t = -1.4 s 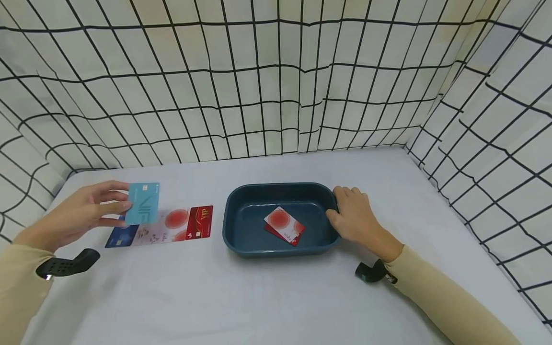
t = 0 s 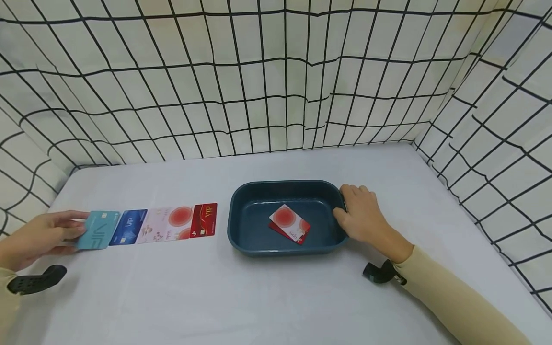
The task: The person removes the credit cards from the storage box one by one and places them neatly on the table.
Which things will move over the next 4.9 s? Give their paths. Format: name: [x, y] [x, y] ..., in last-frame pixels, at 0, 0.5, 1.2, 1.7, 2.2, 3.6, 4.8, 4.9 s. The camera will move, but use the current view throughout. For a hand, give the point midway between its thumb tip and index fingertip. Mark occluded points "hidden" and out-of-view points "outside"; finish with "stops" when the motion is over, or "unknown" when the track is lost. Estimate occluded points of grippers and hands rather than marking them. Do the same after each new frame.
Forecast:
left hand: [77, 222] [81, 222] [81, 221] [95, 209] [125, 202] [221, 198] [280, 190] [281, 189]

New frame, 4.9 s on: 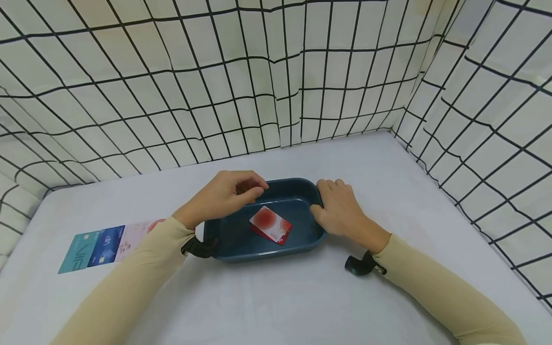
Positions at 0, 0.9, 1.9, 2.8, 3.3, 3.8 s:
left hand: [254, 192] [269, 203] [267, 220] [267, 221] [266, 216] [264, 215]

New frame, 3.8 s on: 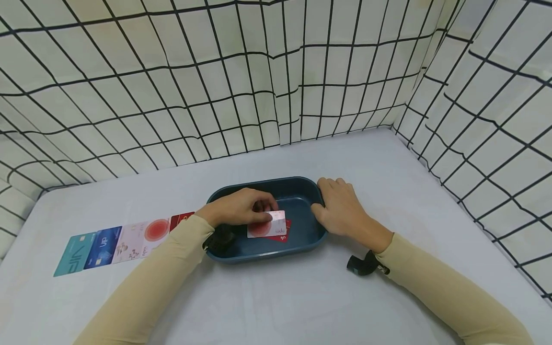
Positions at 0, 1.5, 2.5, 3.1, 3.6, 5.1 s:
white card with red circles: [267, 224] [276, 222] [278, 221] [279, 218] [278, 215] [256, 214]
left hand: [264, 215] [264, 211] [266, 207] [265, 205] [262, 202] [240, 200]

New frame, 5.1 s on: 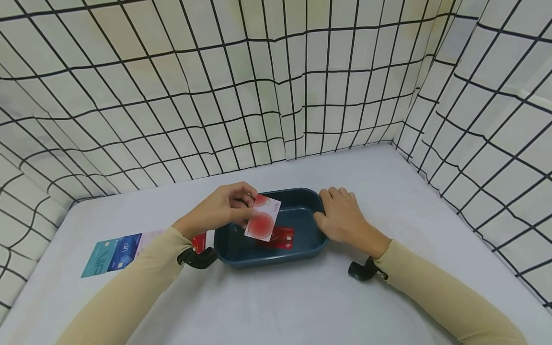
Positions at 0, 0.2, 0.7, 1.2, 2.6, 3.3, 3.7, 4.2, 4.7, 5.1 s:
white card with red circles: [262, 218] [261, 220] [251, 222] [241, 226] [210, 253] [196, 266] [196, 267] [192, 274] stops
left hand: [248, 207] [246, 208] [237, 209] [227, 215] [195, 239] [181, 250] [179, 255] [178, 262] stops

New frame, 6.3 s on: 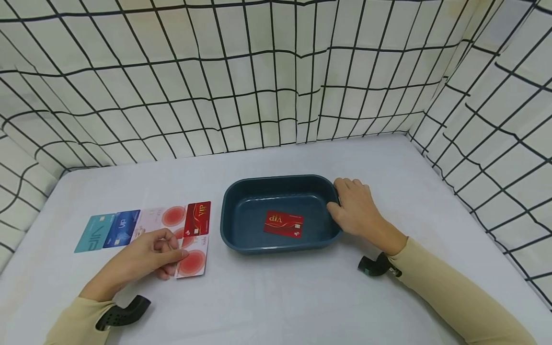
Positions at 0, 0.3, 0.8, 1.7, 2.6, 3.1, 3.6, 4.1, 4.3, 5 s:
left hand: [175, 253] [174, 251] [173, 245] [176, 233] [191, 217] [212, 211] [230, 207] [247, 203] [253, 200] [273, 203]

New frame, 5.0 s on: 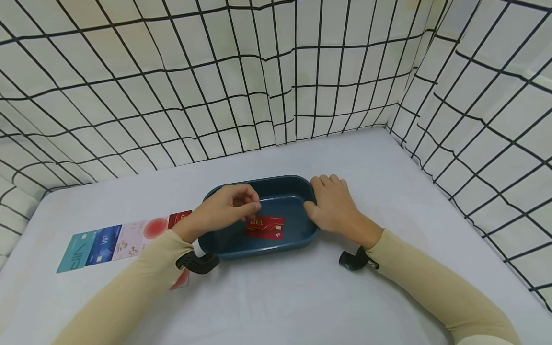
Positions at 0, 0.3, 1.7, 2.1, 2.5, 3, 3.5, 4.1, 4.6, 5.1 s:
left hand: [249, 207] [252, 212] [261, 220] [262, 223] [263, 226] [265, 229] [265, 230] [265, 231] [264, 225] [262, 224]

